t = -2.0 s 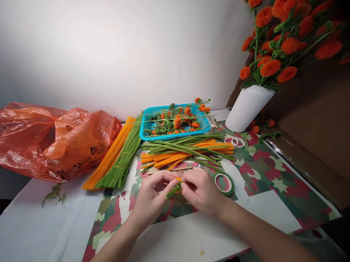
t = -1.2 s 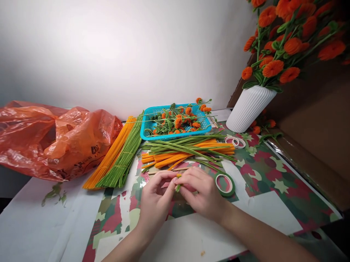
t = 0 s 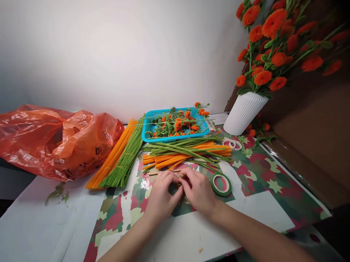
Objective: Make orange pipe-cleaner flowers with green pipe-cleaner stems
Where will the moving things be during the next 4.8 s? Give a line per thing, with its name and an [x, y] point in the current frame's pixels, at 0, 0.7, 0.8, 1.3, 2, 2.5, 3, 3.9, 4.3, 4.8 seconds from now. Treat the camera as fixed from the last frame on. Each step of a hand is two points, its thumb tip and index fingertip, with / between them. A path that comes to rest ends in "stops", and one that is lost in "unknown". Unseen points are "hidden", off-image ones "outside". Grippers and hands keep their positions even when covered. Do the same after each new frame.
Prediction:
orange pipe-cleaner flower with green stem: [180, 179] [182, 181] [183, 183] [183, 184] [183, 184] [184, 184] [183, 184] [183, 184] [183, 187] [185, 189]
right hand: [183, 179]/[178, 179] [193, 180]/[192, 181] [193, 179]/[192, 182] [196, 180]/[197, 179] [190, 181]/[190, 184] [190, 181]/[190, 184] [186, 181]/[186, 186] [187, 182]/[186, 186] [185, 181]/[184, 185] [186, 181]/[187, 184]

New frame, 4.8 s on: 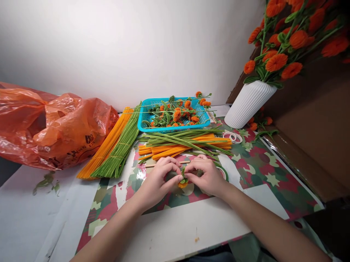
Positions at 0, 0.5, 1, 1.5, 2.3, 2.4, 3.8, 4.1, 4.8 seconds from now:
orange pipe-cleaner flower with green stem: [183, 181] [184, 184] [185, 178] [183, 179] [177, 177] [180, 181] [181, 191] [183, 186] [180, 180]
left hand: [182, 175]/[181, 177] [187, 177]/[174, 174] [184, 178]/[176, 172] [182, 174]/[176, 173] [177, 177]/[178, 181] [179, 178]/[178, 182] [186, 182]/[185, 190] [185, 178]/[181, 185] [181, 166]/[177, 175]
right hand: [184, 173]/[185, 176] [185, 176]/[180, 179] [188, 173]/[187, 176] [191, 176]/[195, 182] [184, 175]/[181, 178] [184, 176]/[179, 175] [182, 187]/[183, 187] [181, 181]/[184, 179] [181, 176]/[185, 174]

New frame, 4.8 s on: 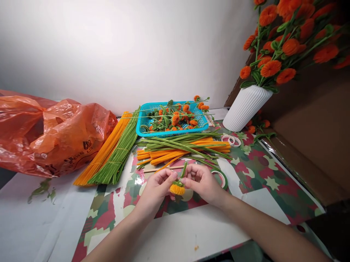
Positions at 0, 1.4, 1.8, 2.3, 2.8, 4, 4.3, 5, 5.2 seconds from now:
orange pipe-cleaner flower with green stem: [178, 186] [179, 184] [179, 181] [178, 183] [176, 191] [178, 195] [175, 195] [177, 187] [173, 186]
left hand: [179, 172]/[176, 181] [177, 172]/[183, 197] [186, 190]/[180, 178] [186, 189]/[179, 184] [178, 176]/[179, 199] [181, 187]/[180, 192] [181, 189]/[179, 193] [186, 190]/[183, 182] [181, 184]/[182, 189]
right hand: [179, 181]/[183, 180] [183, 181]/[184, 184] [184, 178]/[185, 183] [186, 179]/[186, 184] [184, 189]/[183, 190] [182, 187]/[176, 172] [184, 184]/[177, 187] [185, 181]/[187, 187] [185, 180]/[188, 187]

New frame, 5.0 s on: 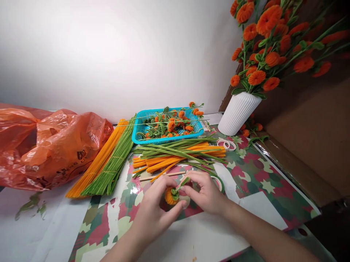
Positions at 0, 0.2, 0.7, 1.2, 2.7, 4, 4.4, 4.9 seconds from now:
orange pipe-cleaner flower with green stem: [173, 195] [169, 194] [174, 208] [175, 200] [179, 201] [170, 205] [172, 226] [168, 203]
left hand: [182, 198]/[179, 190] [177, 192]/[178, 197] [180, 197]/[181, 208] [181, 194]/[181, 199] [184, 194]/[183, 199] [187, 203]/[185, 211] [185, 206]/[188, 224] [181, 195]/[181, 204]
right hand: [181, 188]/[183, 194] [181, 188]/[184, 194] [180, 192]/[181, 198] [181, 189]/[183, 196] [183, 187]/[185, 193] [181, 197]/[179, 199] [183, 200]/[178, 200] [184, 190]/[178, 193]

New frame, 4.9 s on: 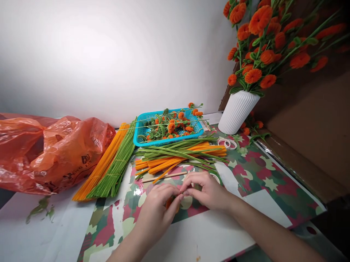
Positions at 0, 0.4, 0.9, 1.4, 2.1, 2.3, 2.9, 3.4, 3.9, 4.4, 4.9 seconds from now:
orange pipe-cleaner flower with green stem: [170, 203] [175, 211] [173, 211] [174, 211] [175, 210] [174, 213] [180, 211] [180, 226] [177, 215] [178, 214] [175, 218]
small pink snips: hidden [204, 160] [207, 166] [205, 144] stops
left hand: [183, 195]/[183, 204] [180, 192]/[180, 203] [179, 192]/[178, 203] [181, 192]/[180, 203] [181, 192]/[180, 202] [182, 195]/[183, 204] [186, 197]/[187, 201] [187, 206]/[192, 219] [186, 197]/[188, 209] [186, 195]/[184, 204] [189, 198]/[186, 208]
right hand: [186, 190]/[180, 193] [202, 161]/[201, 159] [209, 162]/[209, 167] [211, 145]/[207, 144] [181, 190]/[181, 194] [181, 191]/[182, 197] [182, 190]/[185, 192] [184, 196]/[183, 197] [182, 191]/[181, 193] [181, 190]/[182, 193] [182, 192]/[185, 198]

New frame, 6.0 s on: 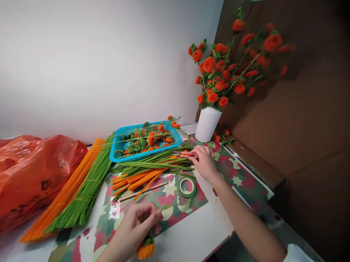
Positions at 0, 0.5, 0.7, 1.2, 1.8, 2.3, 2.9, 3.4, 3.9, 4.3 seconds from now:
orange pipe-cleaner flower with green stem: [147, 247] [149, 237] [143, 239] [140, 238] [138, 256] [129, 228] [151, 224] [152, 232] [152, 203] [152, 205]
small pink snips: [189, 154] [249, 154] [246, 159] stops
left hand: [165, 210]/[157, 228] [163, 207]/[159, 225] [160, 203]/[157, 219] [157, 206]/[155, 220] [154, 216]/[149, 235] [138, 199]/[134, 218] [146, 204]/[152, 203] [149, 200]/[156, 203] [159, 209]/[157, 196] [160, 215]/[158, 194]
right hand: [190, 155]/[190, 154] [250, 155]/[250, 153] [218, 156]/[215, 152] [154, 206]/[161, 216] [157, 219]/[166, 225] [152, 206]/[153, 216] [152, 206]/[143, 224] [147, 214]/[144, 227] [158, 196]/[154, 199] [159, 198]/[157, 203]

